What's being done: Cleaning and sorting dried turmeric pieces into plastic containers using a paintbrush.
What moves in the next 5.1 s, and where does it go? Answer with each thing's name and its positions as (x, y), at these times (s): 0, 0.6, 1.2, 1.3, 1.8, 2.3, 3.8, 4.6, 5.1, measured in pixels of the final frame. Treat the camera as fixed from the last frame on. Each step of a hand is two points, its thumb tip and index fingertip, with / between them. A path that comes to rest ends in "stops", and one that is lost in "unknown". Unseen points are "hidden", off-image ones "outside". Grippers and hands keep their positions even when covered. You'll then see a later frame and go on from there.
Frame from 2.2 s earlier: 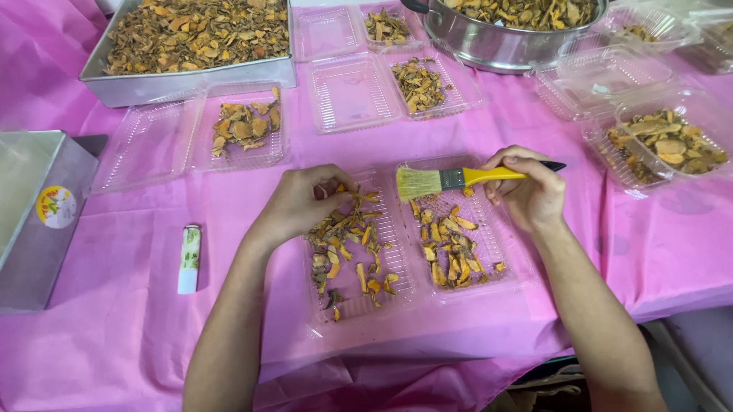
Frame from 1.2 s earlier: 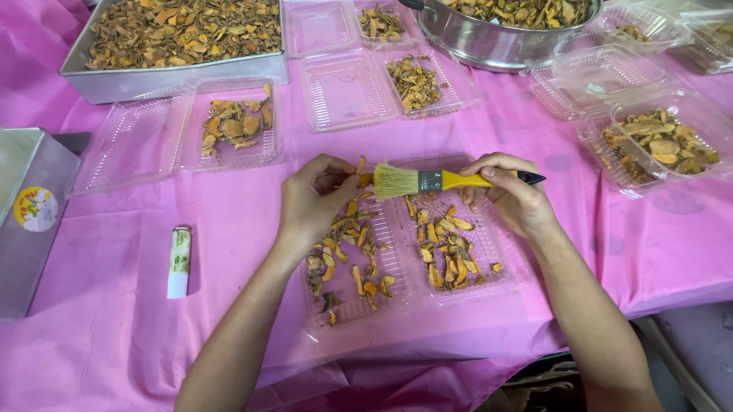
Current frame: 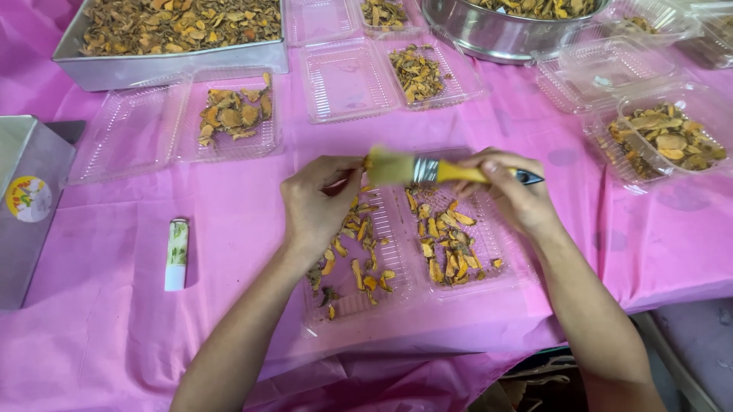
yellow paintbrush: (451, 172) (466, 167) (467, 170) (466, 176) (486, 150) (491, 199) (476, 164) (471, 163) (463, 174)
curved dried turmeric slice: (368, 167) (377, 178) (383, 185) (383, 185) (425, 204) (399, 182) (386, 173) (380, 170) (378, 181)
left hand: (358, 170)/(361, 161) (360, 176)/(360, 165) (369, 180)/(368, 167) (368, 179)/(367, 165) (412, 196)/(414, 186) (385, 194)/(388, 184) (375, 182)/(374, 174) (370, 186)/(370, 175) (372, 188)/(370, 176)
right hand: (485, 167)/(464, 163) (504, 153)/(482, 162) (511, 148)/(479, 162) (509, 150)/(478, 166) (539, 133)/(501, 143) (531, 157)/(506, 182) (530, 142)/(501, 162) (524, 141)/(495, 159) (517, 144)/(489, 168)

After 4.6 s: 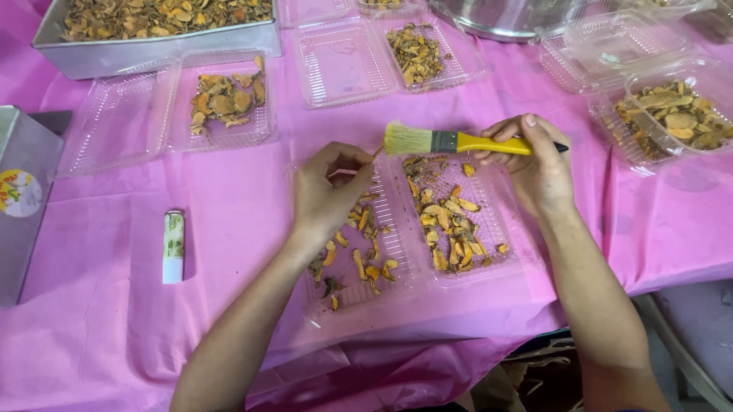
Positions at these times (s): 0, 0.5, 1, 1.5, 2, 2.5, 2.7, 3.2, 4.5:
yellow paintbrush: (472, 143) (464, 155) (469, 146) (477, 168) (491, 165) (496, 158) (511, 151) (505, 159) (486, 170)
curved dried turmeric slice: (378, 152) (376, 165) (382, 165) (390, 177) (397, 187) (398, 193) (413, 215) hidden hidden
left hand: (369, 170)/(368, 158) (370, 172)/(367, 159) (376, 173)/(371, 161) (379, 178)/(381, 165) (378, 178)/(379, 166) (382, 190)/(383, 178) (398, 215)/(402, 201) (392, 195)/(403, 179) (357, 182)/(364, 166)
right hand: (527, 119)/(496, 139) (520, 123)/(491, 148) (530, 113)/(495, 140) (535, 116)/(504, 149) (553, 108)/(518, 142) (573, 103)/(527, 137) (586, 101)/(535, 133) (587, 103)/(532, 137) (570, 107)/(517, 145)

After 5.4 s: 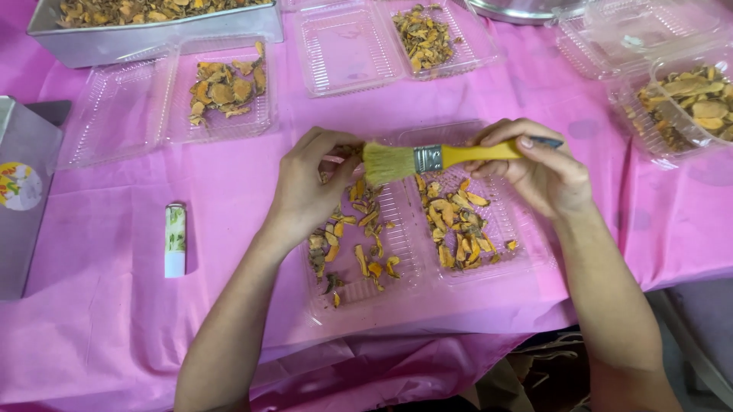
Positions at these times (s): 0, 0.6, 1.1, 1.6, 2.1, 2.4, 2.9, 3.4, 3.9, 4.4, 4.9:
yellow paintbrush: (457, 154) (438, 160) (441, 169) (470, 123) (469, 147) (472, 141) (475, 130) (467, 153) (490, 110) (479, 124) (476, 134)
brownish dried turmeric piece: (353, 151) (345, 136) (351, 137) (360, 137) (366, 147) (370, 152) (378, 164) (382, 167) (412, 205) hidden hidden
left hand: (355, 160)/(360, 140) (339, 151)/(336, 118) (346, 148)/(344, 133) (361, 149)/(355, 131) (364, 157)/(363, 136) (368, 162)/(369, 139) (374, 166)/(377, 144) (375, 172)/(373, 156) (411, 203)/(409, 188) (420, 213)/(429, 210) (349, 230)/(347, 191)
right hand: (519, 145)/(484, 147) (489, 161)/(460, 155) (493, 159)/(468, 156) (531, 124)/(501, 122) (526, 129)/(498, 136) (509, 138)/(496, 129) (518, 125)/(498, 124) (506, 145)/(487, 148) (530, 118)/(510, 114) (521, 121)/(499, 120) (517, 128)/(495, 130)

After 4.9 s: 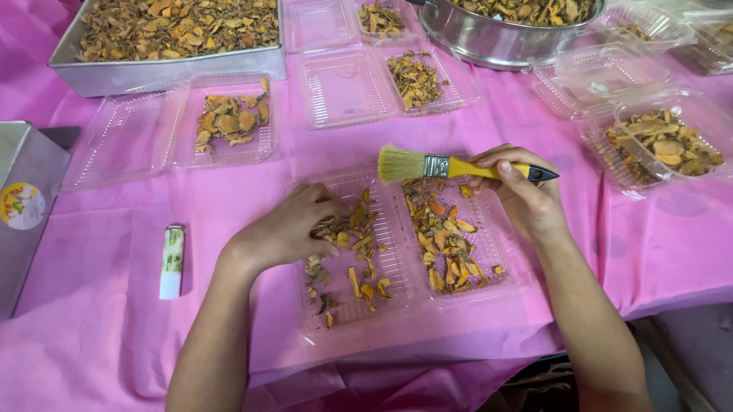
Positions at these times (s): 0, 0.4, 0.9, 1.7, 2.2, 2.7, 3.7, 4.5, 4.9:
yellow paintbrush: (463, 168) (464, 176) (461, 178) (469, 164) (466, 190) (480, 172) (482, 169) (473, 184) (454, 203)
small dried turmeric piece: hidden (350, 188) (360, 181) (362, 182) (368, 188) (385, 202) hidden hidden hidden
thin dried turmeric sliver: hidden hidden hidden hidden hidden hidden hidden (348, 181) (374, 202)
left hand: (344, 256)/(342, 219) (353, 199)/(354, 182) (359, 186)/(357, 176) (359, 187)/(361, 178) (360, 192)/(367, 189) (380, 206)/(385, 200) (331, 248)/(333, 222) (349, 189)/(354, 182) (369, 203)/(375, 196)
right hand: (499, 163)/(480, 165) (503, 169)/(482, 171) (504, 180)/(477, 177) (518, 168)/(490, 167) (510, 165)/(483, 173) (531, 150)/(503, 161) (535, 142)/(504, 157) (533, 162)/(496, 170) (504, 196)/(476, 187)

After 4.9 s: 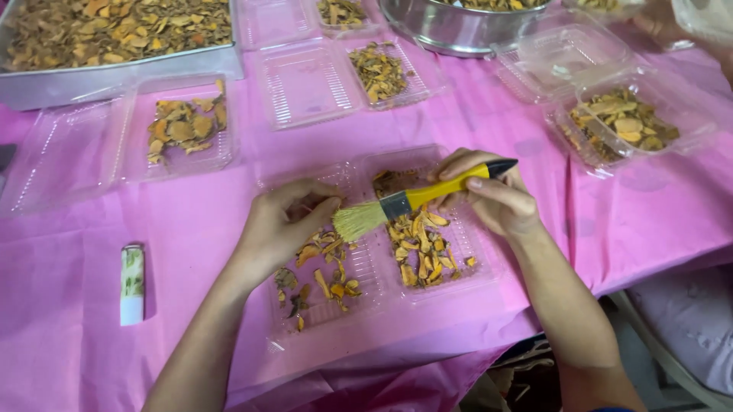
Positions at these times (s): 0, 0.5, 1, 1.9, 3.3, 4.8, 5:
yellow paintbrush: (421, 197) (420, 184) (415, 202) (429, 207) (424, 214) (432, 185) (419, 209)
thin dried turmeric sliver: (340, 203) (326, 193) (324, 192) (338, 202) (337, 202) (335, 190) (334, 193)
left hand: (335, 205)/(340, 196) (314, 200)/(328, 197) (317, 193)/(327, 188) (329, 200)/(339, 196) (327, 195)/(337, 191) (327, 190)/(335, 187) (327, 188)/(336, 185)
right hand: (470, 187)/(442, 180) (469, 176)/(449, 165) (456, 189)/(440, 189) (477, 181)/(452, 192) (468, 185)/(447, 198) (477, 166)/(454, 178) (458, 179)/(438, 193)

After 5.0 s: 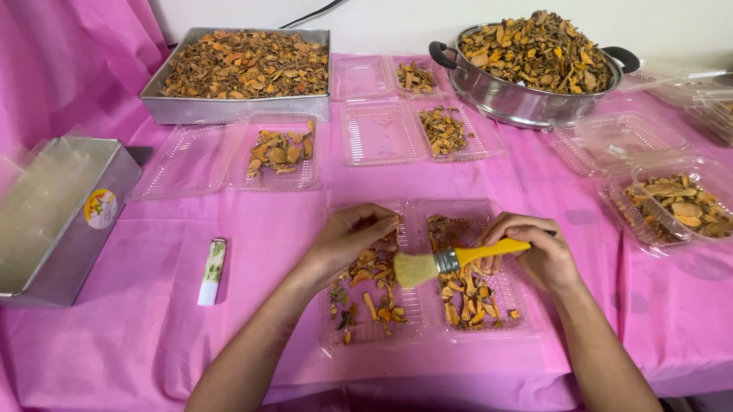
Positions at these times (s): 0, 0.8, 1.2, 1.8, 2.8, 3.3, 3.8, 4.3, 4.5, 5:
yellow paintbrush: (471, 255) (479, 241) (479, 245) (480, 259) (493, 236) (483, 258) (486, 252) (497, 232) (493, 225) (492, 224)
thin dried turmeric sliver: (399, 227) (400, 234) (402, 237) (401, 242) (403, 233) (401, 241) (402, 236) (407, 252) (429, 269) hidden
left hand: (395, 221)/(400, 221) (394, 240)/(401, 221) (398, 242)/(403, 227) (399, 241)/(402, 227) (397, 239)/(401, 224) (396, 239)/(401, 226) (398, 239)/(402, 226) (407, 253)/(412, 236) (418, 265)/(424, 255) (434, 281)/(450, 267)
right hand: (512, 234)/(491, 244) (524, 225)/(498, 231) (523, 225)/(499, 233) (526, 234)/(507, 245) (547, 229)/(521, 233) (532, 239)/(511, 247) (536, 237)/(513, 244) (550, 220)/(523, 227) (546, 213)/(519, 219) (546, 212)/(519, 219)

